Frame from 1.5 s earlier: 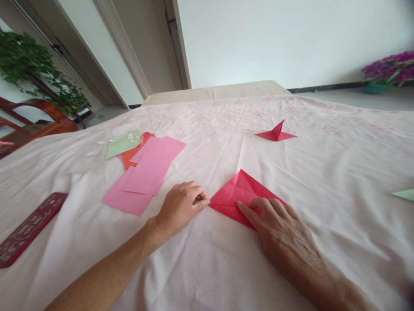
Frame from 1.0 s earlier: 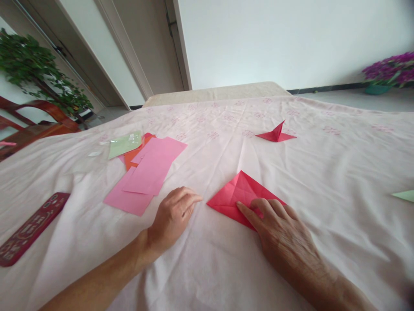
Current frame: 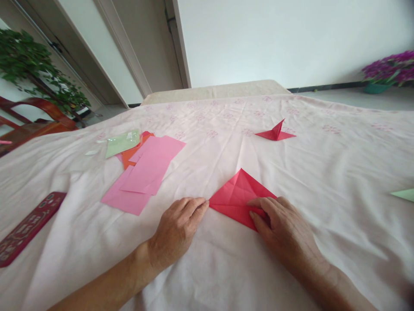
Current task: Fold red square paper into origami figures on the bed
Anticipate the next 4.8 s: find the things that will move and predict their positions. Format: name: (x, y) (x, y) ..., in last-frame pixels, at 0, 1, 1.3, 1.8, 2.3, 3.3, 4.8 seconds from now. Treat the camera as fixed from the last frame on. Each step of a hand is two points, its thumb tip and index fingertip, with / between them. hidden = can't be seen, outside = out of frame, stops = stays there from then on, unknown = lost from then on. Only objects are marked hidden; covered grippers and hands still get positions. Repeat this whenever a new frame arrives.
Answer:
left hand: (198, 215)/(212, 203) (198, 222)/(212, 211) (194, 220)/(210, 206) (202, 204)/(205, 205) (207, 204)/(209, 203) (205, 203)/(204, 204) (203, 226)/(221, 211)
right hand: (254, 212)/(249, 208) (255, 211)/(247, 209) (255, 211)/(247, 208) (255, 211)/(248, 208) (254, 211)/(247, 208) (254, 212)/(247, 208) (255, 235)/(237, 226)

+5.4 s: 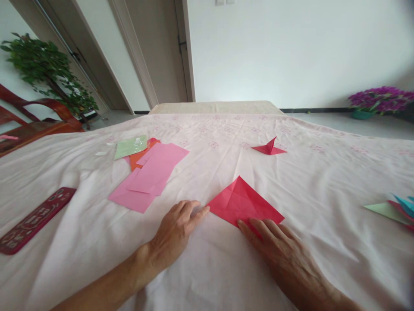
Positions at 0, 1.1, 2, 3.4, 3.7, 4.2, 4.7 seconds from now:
red folded square paper: (245, 205) (238, 214) (249, 219) (243, 226) (243, 226) (243, 226) (245, 229)
left hand: (193, 218)/(210, 209) (213, 236)/(225, 226) (218, 226)/(230, 212) (217, 210)/(224, 202) (216, 209)/(225, 197) (215, 206)/(226, 195) (217, 204)/(224, 192)
right hand: (267, 245)/(242, 228) (241, 221)/(239, 225) (254, 196)/(254, 203) (251, 215)/(236, 206) (249, 217)/(235, 208) stops

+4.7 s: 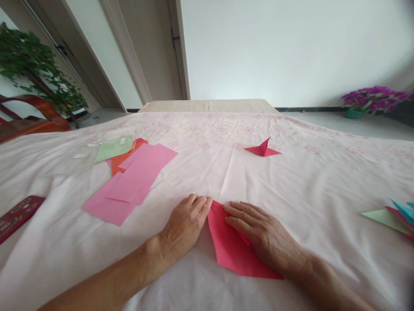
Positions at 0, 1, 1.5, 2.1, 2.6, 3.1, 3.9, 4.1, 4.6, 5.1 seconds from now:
red folded square paper: (233, 244) (241, 241) (240, 242) (238, 243) (233, 241) (232, 241) (238, 246) (239, 247) (238, 248) (240, 245)
left hand: (204, 213)/(212, 199) (200, 212)/(213, 200) (198, 211)/(212, 201) (201, 210)/(212, 204) (200, 209)/(209, 205) (199, 210)/(210, 204) (200, 209)/(210, 202) (201, 208)/(210, 203) (202, 213)/(219, 207) (203, 214)/(217, 206)
right hand: (237, 229)/(224, 220) (249, 225)/(240, 221) (247, 228)/(238, 222) (247, 235)/(240, 233) (249, 232)/(234, 226) (252, 230)/(238, 231) (243, 220)/(222, 213) (243, 223)/(227, 219) (248, 226)/(233, 220) (295, 281)/(259, 243)

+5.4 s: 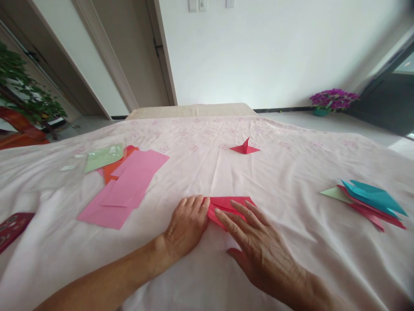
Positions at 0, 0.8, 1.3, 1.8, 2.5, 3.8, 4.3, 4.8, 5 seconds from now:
red folded square paper: (230, 208) (232, 207) (234, 206) (233, 207) (237, 207) (244, 204) (249, 206) (241, 213) (246, 216)
left hand: (206, 214)/(210, 200) (199, 203)/(205, 201) (200, 205)/(205, 205) (202, 208)/(203, 208) (206, 206)/(203, 207) (196, 238)/(207, 212) (218, 242)/(221, 209) (218, 246)/(228, 216) (217, 243)/(228, 216)
right hand: (234, 242)/(217, 215) (238, 216)/(228, 215) (243, 211)/(233, 209) (239, 212)/(234, 212) (241, 213)/(235, 213) (241, 225)/(224, 210) (240, 225)/(224, 209) (274, 227)/(253, 208) (299, 229)/(274, 216)

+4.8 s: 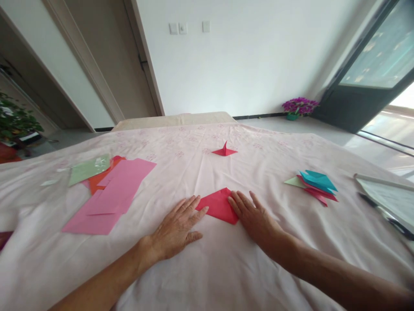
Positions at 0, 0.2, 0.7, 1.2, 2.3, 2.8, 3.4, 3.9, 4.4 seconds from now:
red folded square paper: (220, 206) (223, 206) (214, 219) (201, 220) (198, 204) (202, 199) (199, 189) (198, 190) (197, 205)
left hand: (201, 235)/(208, 209) (200, 232)/(207, 208) (200, 236)/(209, 237) (179, 224)/(191, 222) (169, 204)/(183, 200) (170, 213)/(179, 202) (176, 202)/(182, 200) (175, 201)/(180, 201) (181, 216)/(186, 209)
right hand: (248, 214)/(231, 200) (263, 211)/(246, 204) (217, 254)/(201, 249) (225, 229)/(204, 217) (214, 214)/(206, 208) (219, 211)/(210, 199) (215, 200)/(202, 200) (211, 203)/(200, 202) (205, 194)/(200, 184)

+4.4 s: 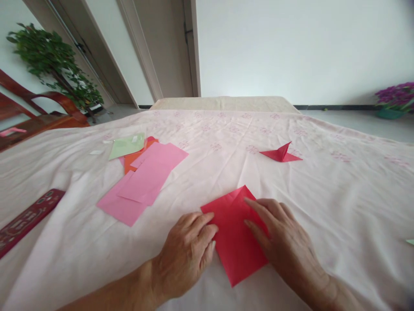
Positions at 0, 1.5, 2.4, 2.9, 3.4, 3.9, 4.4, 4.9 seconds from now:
red folded square paper: (238, 233) (237, 250) stops
left hand: (213, 243)/(221, 233) (214, 228)/(219, 220) (213, 229)/(219, 220) (209, 229)/(222, 210) (209, 228)/(221, 206) (213, 229)/(221, 202) (212, 227)/(218, 204) (213, 227)/(217, 203)
right hand: (251, 219)/(245, 201) (254, 237)/(241, 232) (247, 236)/(242, 236) (248, 237)/(243, 238) (249, 236)/(242, 238) (248, 232)/(241, 234) (248, 233)/(242, 236) (248, 234)/(242, 237)

